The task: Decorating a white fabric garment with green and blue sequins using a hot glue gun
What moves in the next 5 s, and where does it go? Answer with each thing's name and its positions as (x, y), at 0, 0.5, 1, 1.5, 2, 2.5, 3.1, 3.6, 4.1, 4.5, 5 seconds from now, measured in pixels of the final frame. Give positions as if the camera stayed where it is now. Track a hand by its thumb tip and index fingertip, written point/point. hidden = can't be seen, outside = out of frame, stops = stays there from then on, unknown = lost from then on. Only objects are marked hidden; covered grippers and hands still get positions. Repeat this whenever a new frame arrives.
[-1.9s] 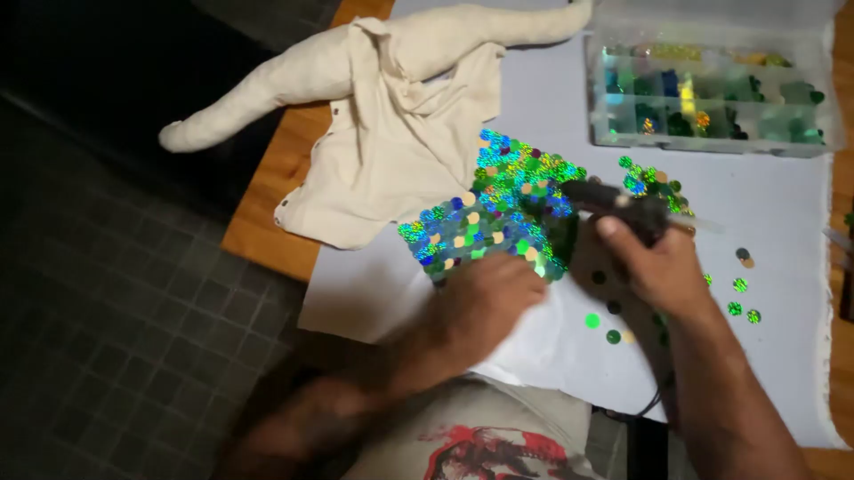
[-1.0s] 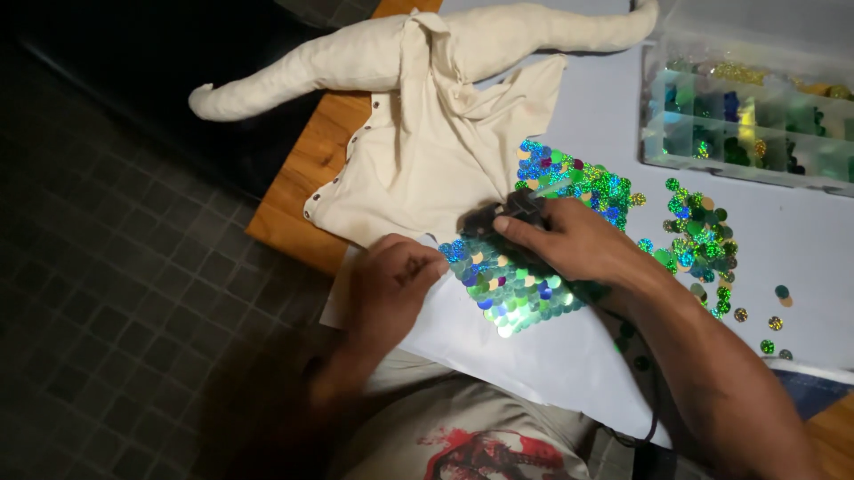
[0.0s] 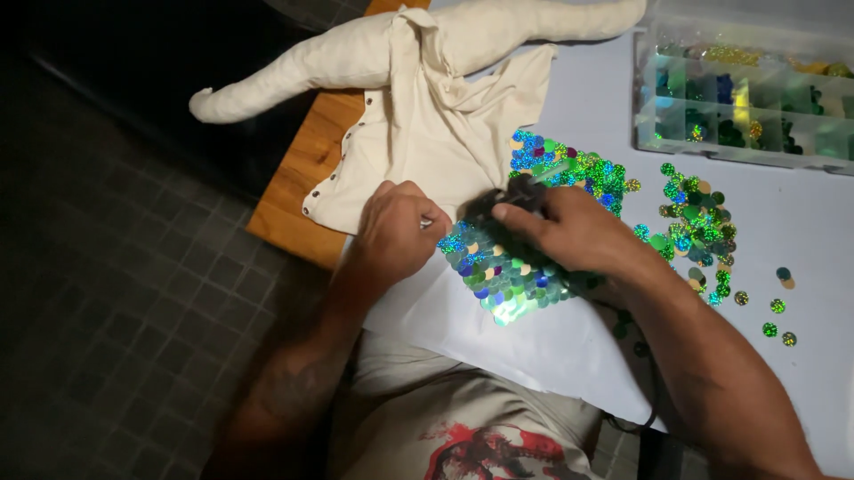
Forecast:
black hot glue gun: (514, 203) (549, 201) (585, 195) (805, 167) (745, 173) (533, 224) (488, 213) (505, 206) (544, 196) (632, 186) outside
left hand: (439, 221)/(444, 226) (446, 221)/(442, 221) (451, 221)/(442, 214) (617, 343)/(624, 334) (590, 390)/(595, 356) (451, 243)/(437, 258) (421, 218)/(426, 216) (435, 220)/(441, 221) (440, 228)/(431, 209) (425, 180)/(415, 190) (592, 282)/(602, 284)
right hand: (500, 206)/(522, 236) (535, 209)/(540, 239) (579, 198)/(564, 225) (827, 176)/(751, 184) (766, 180)/(713, 174) (527, 237)/(527, 239) (478, 222)/(506, 255) (497, 215)/(519, 240) (531, 209)/(545, 240) (628, 200)/(605, 196) outside/(836, 213)

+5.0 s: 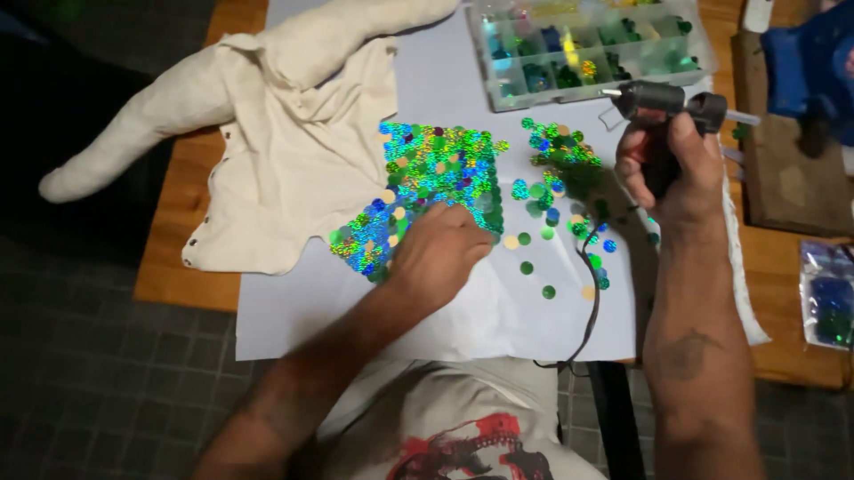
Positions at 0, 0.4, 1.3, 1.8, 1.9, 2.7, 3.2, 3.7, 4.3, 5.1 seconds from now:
black hot glue gun: (663, 112) (661, 112) (633, 126) (556, 160) (512, 170) (350, 211) (350, 210) (371, 200) (442, 164) (477, 140)
cream fabric garment with sequins: (331, 160) (331, 160) (331, 160) (331, 160) (331, 160) (331, 160) (320, 161) (318, 160) (299, 164) (305, 160)
left hand: (482, 246)/(493, 244) (524, 216)/(528, 187) (524, 212)/(522, 203) (436, 212)/(440, 219) (356, 207)/(363, 199) (307, 237)/(306, 236) (309, 240)/(310, 239) (322, 240)/(318, 229) (289, 259)/(305, 253) (305, 272)/(332, 257)
right hand: (680, 121)/(645, 121) (676, 119)/(637, 115) (641, 133)/(606, 136) (554, 169)/(533, 168) (509, 183)/(495, 182) (338, 220)/(376, 241) (336, 222)/(386, 237) (358, 215)/(405, 231) (439, 165)/(436, 188) (472, 150)/(455, 147)

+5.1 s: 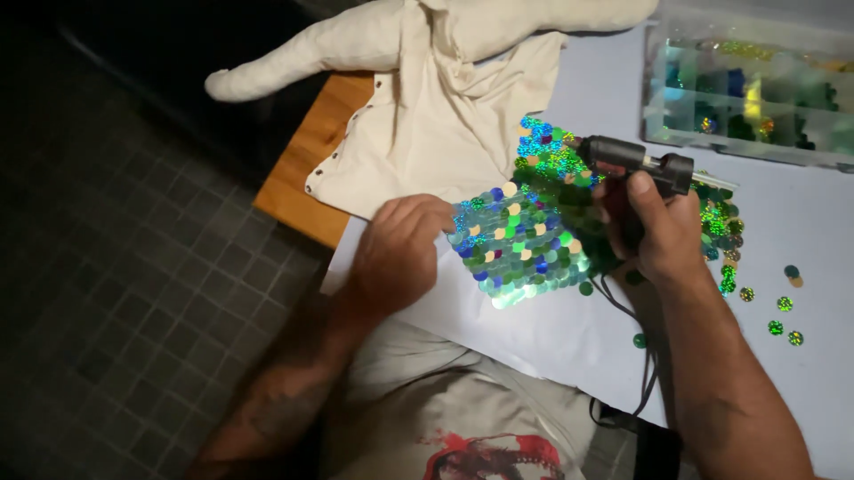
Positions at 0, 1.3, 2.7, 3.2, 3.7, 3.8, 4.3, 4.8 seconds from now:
black hot glue gun: (636, 165) (630, 163) (633, 155) (636, 150) (655, 143) (648, 147) (647, 146) (641, 149)
left hand: (420, 235)/(449, 230) (493, 200)/(496, 169) (521, 192)/(532, 197) (350, 146)/(341, 148) (499, 159)/(517, 143) (548, 179)/(543, 131) (556, 160)/(552, 167) (250, 202)/(252, 230)
right hand: (634, 174)/(604, 165) (619, 173)/(600, 182) (603, 172)/(596, 180) (611, 164)/(603, 172) (628, 154)/(614, 154) (621, 160)/(609, 160) (622, 159)/(611, 159) (617, 162)/(605, 156)

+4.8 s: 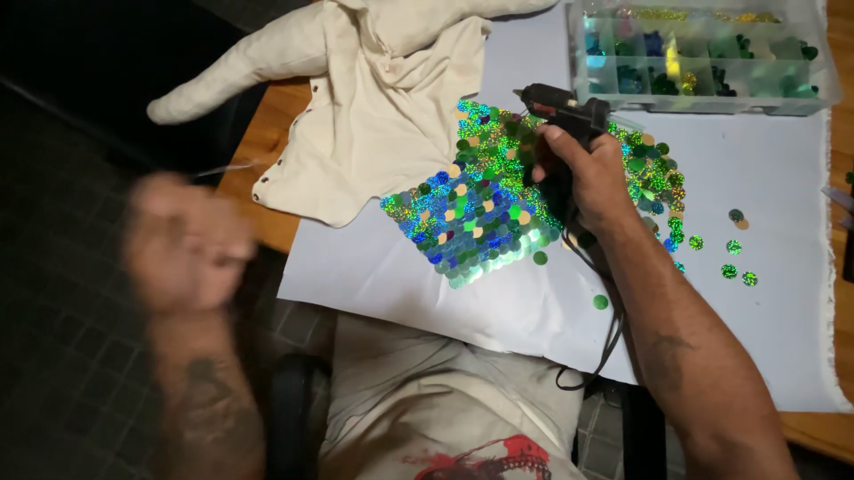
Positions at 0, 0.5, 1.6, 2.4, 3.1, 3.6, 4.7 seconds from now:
black hot glue gun: (566, 115) (564, 116) (564, 122) (596, 108) (842, 205) (828, 207) (846, 261)
left hand: (172, 202)/(183, 234) (437, 154)/(445, 154) outside (23, 286)/(29, 280) (308, 224)/(311, 245) (323, 227)/(326, 239) (304, 249)/(298, 246)
right hand: (545, 131)/(536, 128) (540, 133)/(534, 136) (544, 133)/(534, 124) (566, 120)/(567, 132) (823, 217)/(839, 212) (815, 216)/(838, 220) (823, 288)/(852, 306)

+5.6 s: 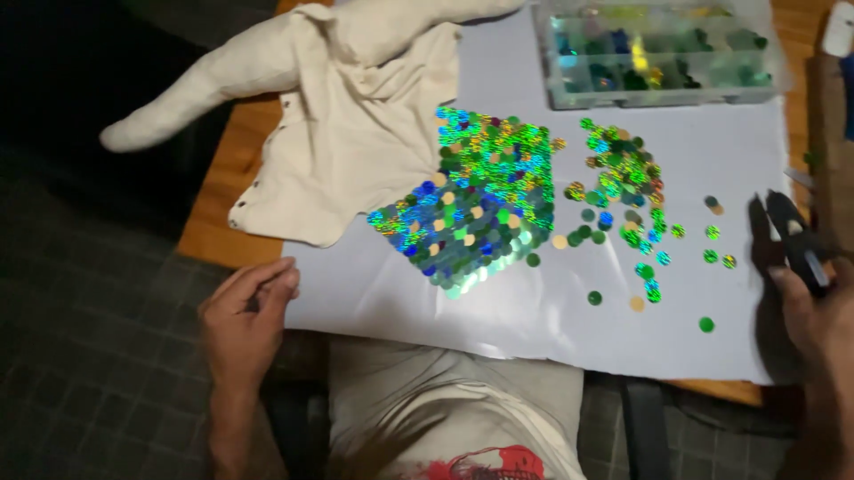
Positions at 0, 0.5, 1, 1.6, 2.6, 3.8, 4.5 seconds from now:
black hot glue gun: (798, 243) hidden hidden (761, 237) stops
cream fabric garment with sequins: (383, 141) (383, 141) (380, 138) (363, 124) (374, 132) (377, 145) (392, 156)
left hand: (292, 275)/(290, 262) (284, 265)/(287, 260) (300, 185)/(263, 158) (224, 130)/(224, 94) (384, 110)/(380, 95) (415, 229)/(405, 199) (416, 234)/(410, 200)

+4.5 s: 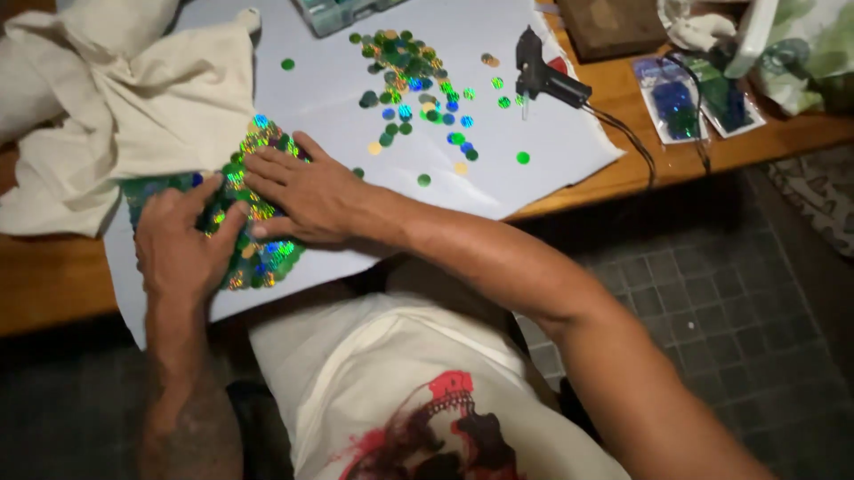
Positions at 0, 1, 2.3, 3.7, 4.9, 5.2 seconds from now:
cream fabric garment with sequins: (167, 140) (150, 152) stops
left hand: (241, 205)/(217, 176) (231, 205)/(209, 182) (210, 205)/(204, 185) (201, 204)/(193, 180) (205, 205)/(200, 181) (208, 204)/(202, 182)
right hand: (255, 233)/(244, 175) (270, 257)/(252, 194) (258, 226)/(240, 189) (263, 217)/(236, 135) (292, 257)/(241, 197) (268, 145)/(236, 143)

